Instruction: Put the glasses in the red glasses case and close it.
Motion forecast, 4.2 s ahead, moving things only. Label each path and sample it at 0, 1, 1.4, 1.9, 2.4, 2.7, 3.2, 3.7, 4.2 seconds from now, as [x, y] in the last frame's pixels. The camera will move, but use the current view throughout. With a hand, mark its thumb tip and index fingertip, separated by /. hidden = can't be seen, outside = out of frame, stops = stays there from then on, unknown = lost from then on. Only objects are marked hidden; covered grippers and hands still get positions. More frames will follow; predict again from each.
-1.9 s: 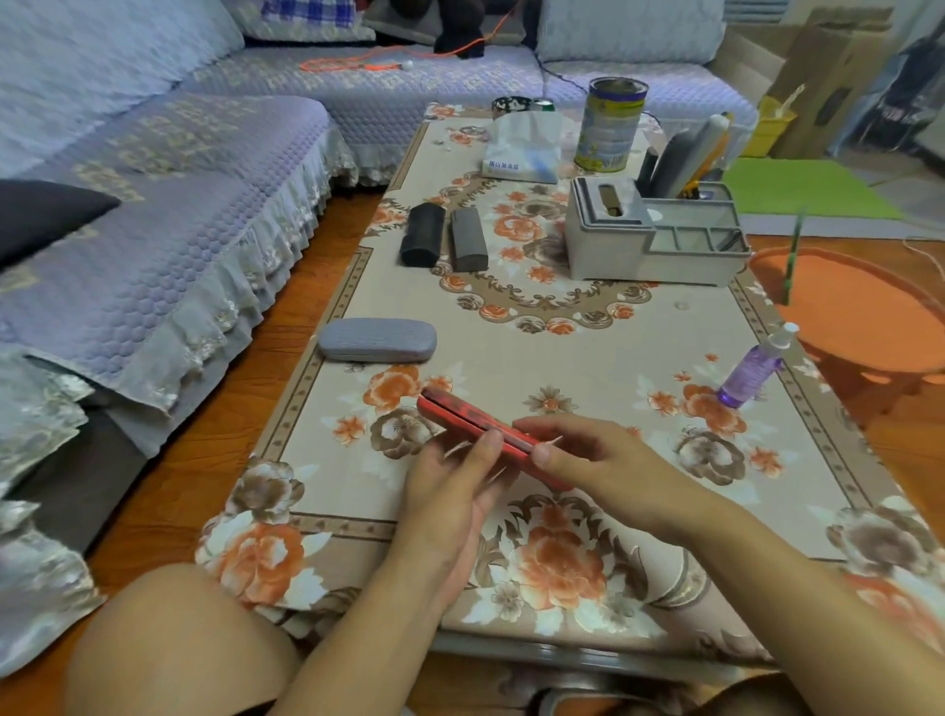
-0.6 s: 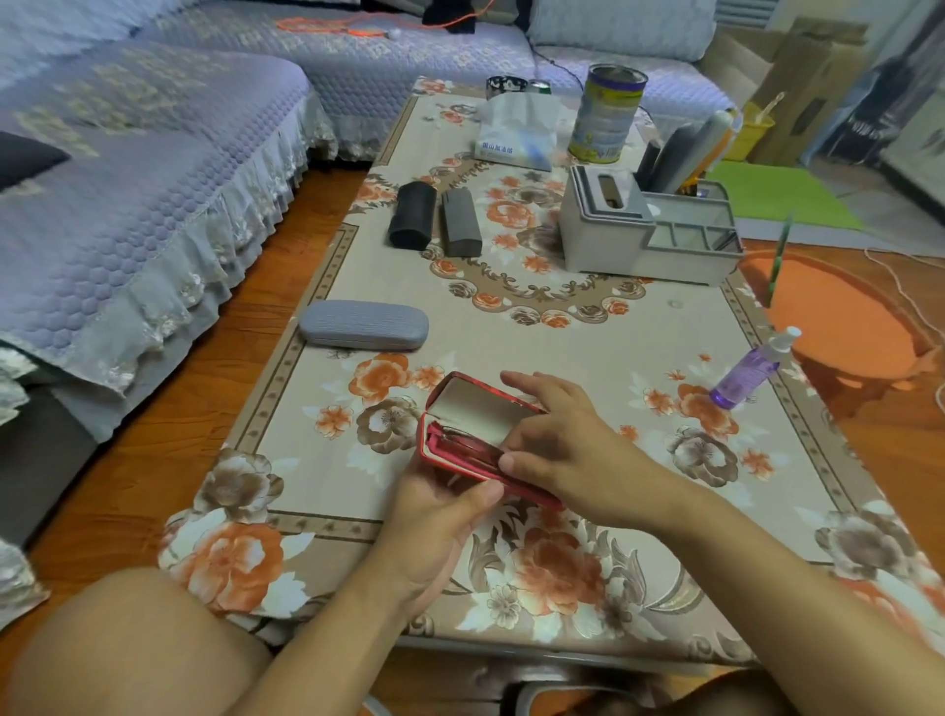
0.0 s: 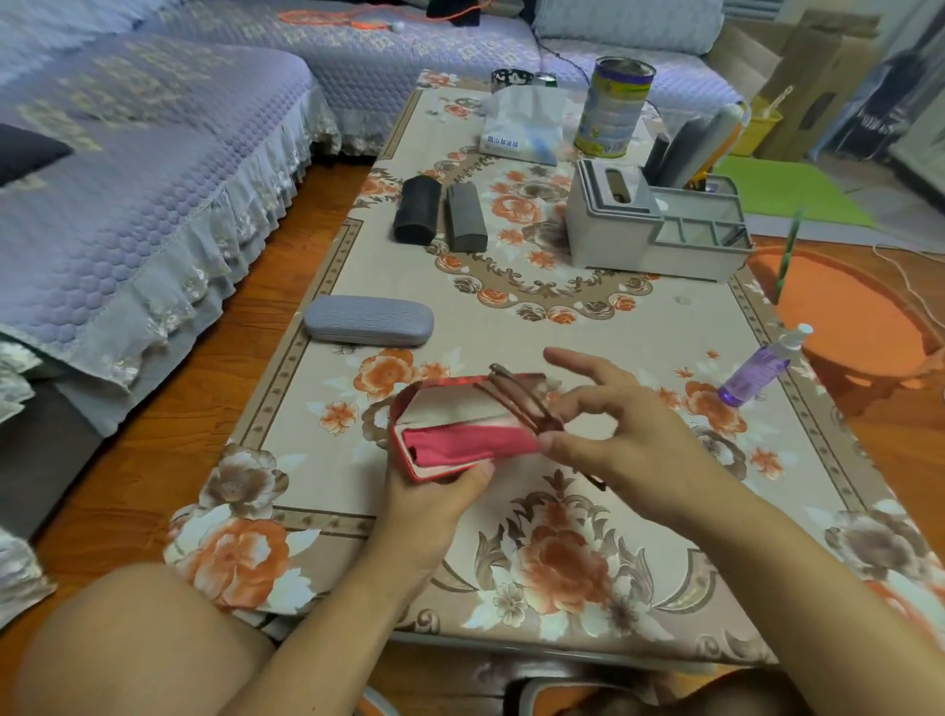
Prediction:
red glasses case: [465, 431] [525, 487] [497, 467] [500, 469] [499, 490] [506, 483] [510, 493] [516, 501] [480, 465]
dark red-framed glasses: [537, 416] [544, 411] [520, 451] [515, 443] [506, 469] [515, 480] [519, 485] [524, 498] [489, 458]
left hand: [495, 456]/[473, 407] [534, 445]/[548, 441] [510, 448]/[525, 431] [511, 448]/[526, 421] [501, 439]/[531, 433] [507, 441]/[526, 425] [516, 451]/[537, 437] [528, 465]/[545, 450] [480, 416]/[496, 409]
right hand: [534, 440]/[546, 443] [538, 426]/[558, 428] [521, 477]/[532, 483] [499, 450]/[518, 471] [514, 449]/[512, 471] [525, 447]/[527, 439] [517, 460]/[525, 455] [538, 432]/[520, 438] [517, 510]/[513, 512]

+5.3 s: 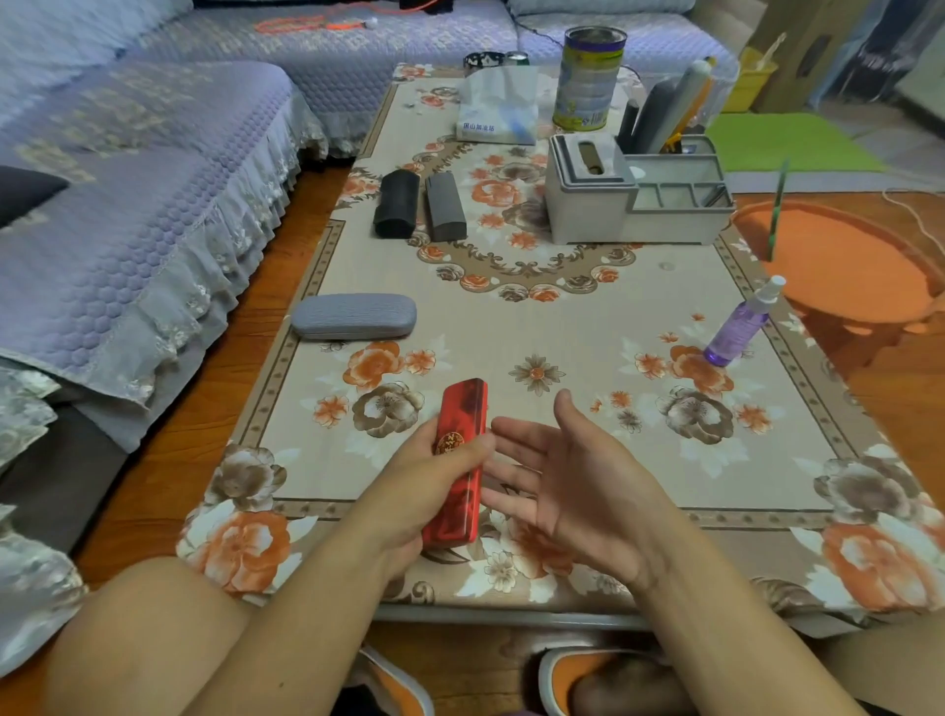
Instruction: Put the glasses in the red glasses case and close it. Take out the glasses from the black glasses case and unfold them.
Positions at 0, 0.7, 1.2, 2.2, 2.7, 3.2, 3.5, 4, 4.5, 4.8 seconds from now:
red glasses case: [458, 461] [364, 358] [358, 346] [347, 343] stops
black glasses case: [396, 204] [396, 204] [396, 204] [392, 210] [592, 461] [553, 442] [551, 428] [550, 427] [519, 342] [501, 326]
gray-framed glasses: hidden hidden hidden hidden hidden hidden [550, 435] [547, 436] [610, 304] [601, 332]
left hand: [497, 439]/[492, 421] [334, 375]/[357, 331] [366, 358]/[334, 310] [358, 350]/[327, 308] [548, 481]/[536, 389] [508, 465]/[483, 363] [512, 469]/[474, 349] [516, 462]/[483, 356] [492, 380]/[455, 314] [464, 358]/[443, 317]
right hand: [553, 390]/[486, 426] [521, 378]/[493, 412] [463, 297]/[454, 306] [403, 247]/[404, 197] [632, 507]/[608, 428] [610, 442]/[599, 418] [642, 368]/[638, 354] [605, 429]/[599, 428] [667, 358]/[659, 351] [663, 376]/[658, 373]

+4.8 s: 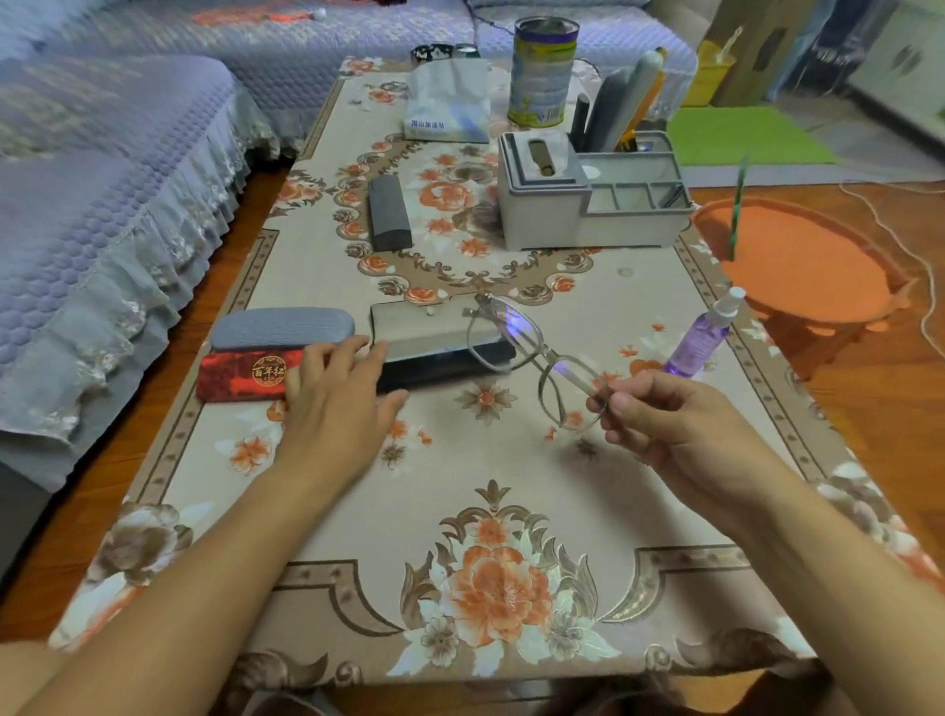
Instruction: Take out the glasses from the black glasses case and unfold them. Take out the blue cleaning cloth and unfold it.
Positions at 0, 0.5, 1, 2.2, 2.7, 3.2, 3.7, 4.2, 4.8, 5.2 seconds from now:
black glasses case: [440, 350] [437, 346] [437, 346] [446, 346] [464, 358] [474, 364] [454, 334] stops
gray-framed glasses: [543, 359] [486, 506] [506, 476] [586, 439] stops
blue cleaning cloth: [443, 347] [443, 347] [443, 347] [443, 347] [450, 372] [486, 307] [386, 445] [416, 419] [409, 438] [389, 410]
left hand: [401, 386]/[377, 340] [448, 479]/[461, 476] [418, 426]/[428, 425] [392, 376]/[392, 349] [386, 405]/[397, 386] [376, 358]/[388, 329] [361, 436]/[352, 378] [354, 396]/[349, 405] [331, 410]/[352, 395] [279, 359]/[285, 318]
right hand: [612, 407]/[606, 404] [559, 486]/[556, 488] [572, 451]/[565, 450] [545, 359]/[523, 338] [504, 351]/[498, 357] [486, 282]/[490, 279] [339, 369]/[339, 373] [379, 362]/[364, 359] [390, 409]/[369, 390] [418, 344]/[423, 372]

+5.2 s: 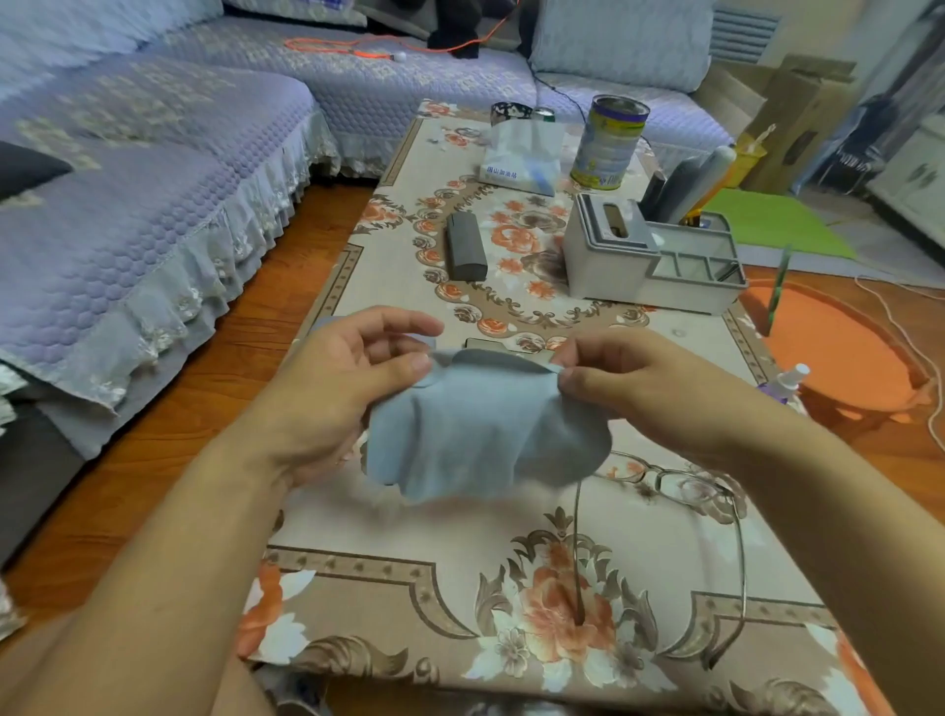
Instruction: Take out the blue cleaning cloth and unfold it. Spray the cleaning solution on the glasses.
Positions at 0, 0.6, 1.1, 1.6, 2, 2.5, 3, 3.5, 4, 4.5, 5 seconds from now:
gray-framed glasses: [654, 480] [654, 480] [654, 480] [691, 509] [667, 503] [586, 450] [546, 426] [552, 421] [603, 424] [636, 428] [620, 423]
blue cleaning cloth: [484, 428] [499, 409] stops
purple spray bottle: [781, 388] [781, 388] [781, 388] [781, 388] [781, 388] [781, 388] [738, 457] [646, 509] [689, 535] [683, 546] [713, 569]
left hand: [430, 369]/[446, 336] [439, 418]/[453, 417] [555, 485]/[600, 445] [538, 496]/[582, 472] [554, 477]/[563, 464] [506, 424]/[507, 411] [469, 408]/[473, 400] [475, 419]/[477, 410] [530, 459]/[520, 454] [541, 473]/[543, 469] [531, 466]/[533, 465]
right hand: [551, 375]/[559, 400] [550, 450]/[536, 438] [748, 516]/[751, 511] [716, 527]/[690, 527] [690, 507]/[670, 525] [778, 397]/[811, 386] [760, 405]/[748, 395] [644, 495]/[627, 484] [665, 501]/[654, 516] [666, 444]/[646, 557] [689, 475]/[673, 578]

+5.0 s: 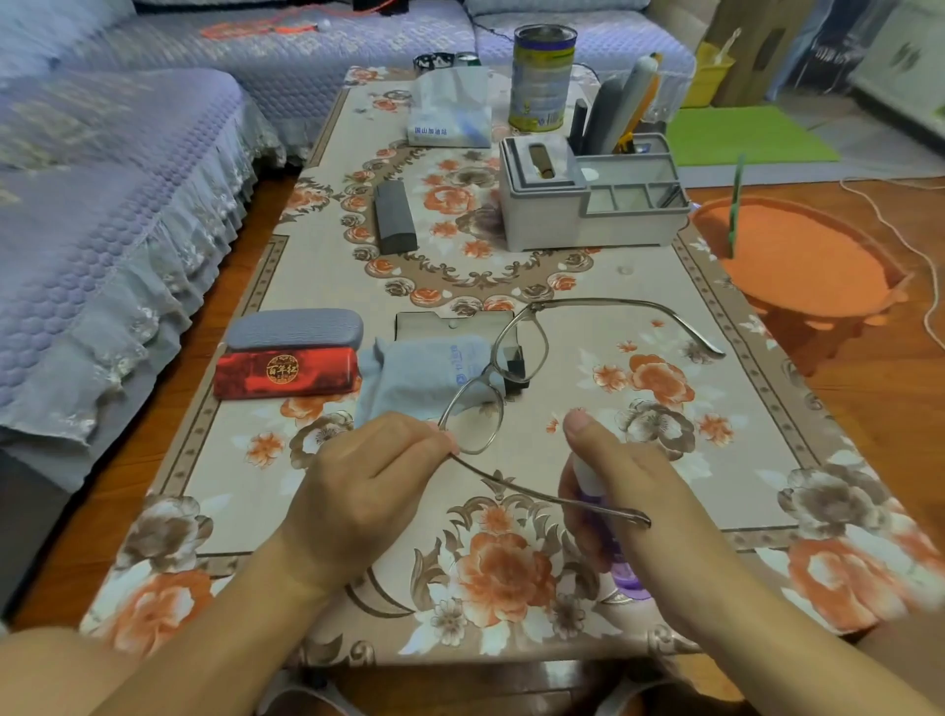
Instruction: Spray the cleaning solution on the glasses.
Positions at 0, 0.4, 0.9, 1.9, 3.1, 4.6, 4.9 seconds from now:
gray-framed glasses: [496, 376] [560, 362] [679, 66] [595, 188] [564, 243] [513, 357] [461, 468]
purple spray bottle: [608, 514] [674, 518] outside outside [881, 435] [774, 399] [737, 309]
left hand: [436, 435]/[438, 433] [494, 410]/[488, 407] [529, 144]/[504, 125] [455, 226]/[451, 205] [460, 268]/[468, 263] [416, 374]/[426, 383] [366, 463]/[384, 455]
right hand: [566, 420]/[580, 528] [641, 398]/[629, 520] outside/[748, 387] outside/[807, 339] [741, 261]/[655, 424] [703, 380]/[710, 344] [694, 303]/[706, 282]

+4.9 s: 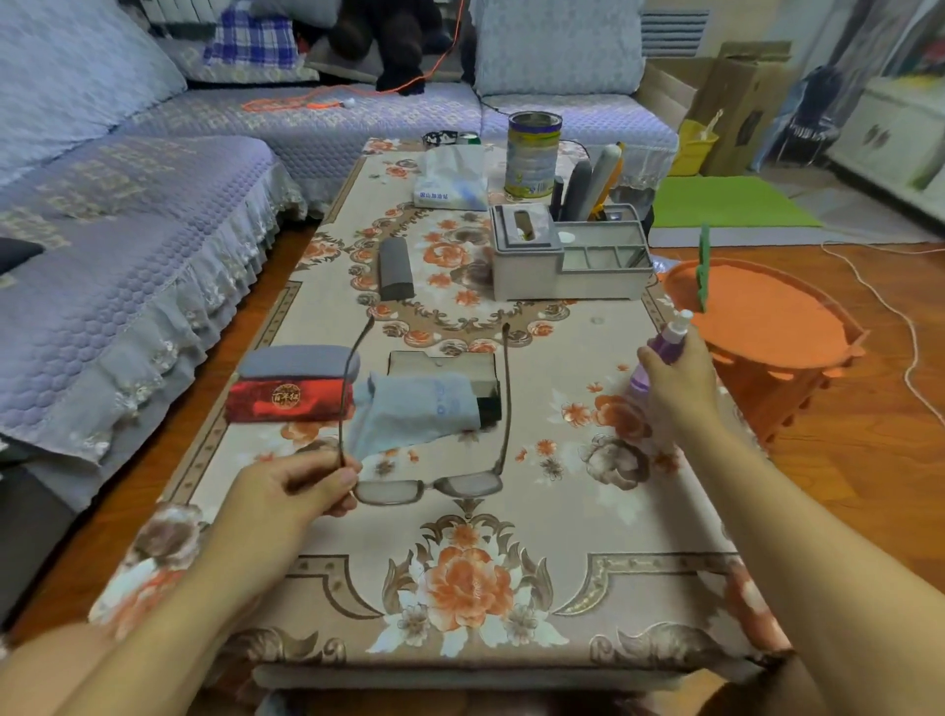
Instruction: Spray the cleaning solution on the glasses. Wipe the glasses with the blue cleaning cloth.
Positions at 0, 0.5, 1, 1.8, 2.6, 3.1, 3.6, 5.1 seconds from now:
gray-framed glasses: [430, 484] [406, 464] [346, 524] [370, 468] [349, 497] [456, 515] [461, 523] [479, 576]
blue cleaning cloth: [413, 410] [413, 410] [413, 410] [419, 405] [389, 373] [532, 440] [554, 441] [414, 568]
purple spray bottle: [660, 354] [631, 346] stops
left hand: [347, 476]/[363, 468] [329, 462]/[339, 447] [301, 448]/[316, 438] [312, 409]/[326, 395] [293, 438]/[305, 427] [393, 459]/[402, 443] [398, 467]/[405, 454] [420, 489]/[426, 475]
right hand: [643, 351]/[654, 333] [658, 345]/[704, 329] [502, 396]/[489, 398] [463, 360]/[457, 371] [424, 323]/[429, 327] [548, 352]/[513, 359] [551, 393]/[575, 421] [408, 523]/[412, 537]

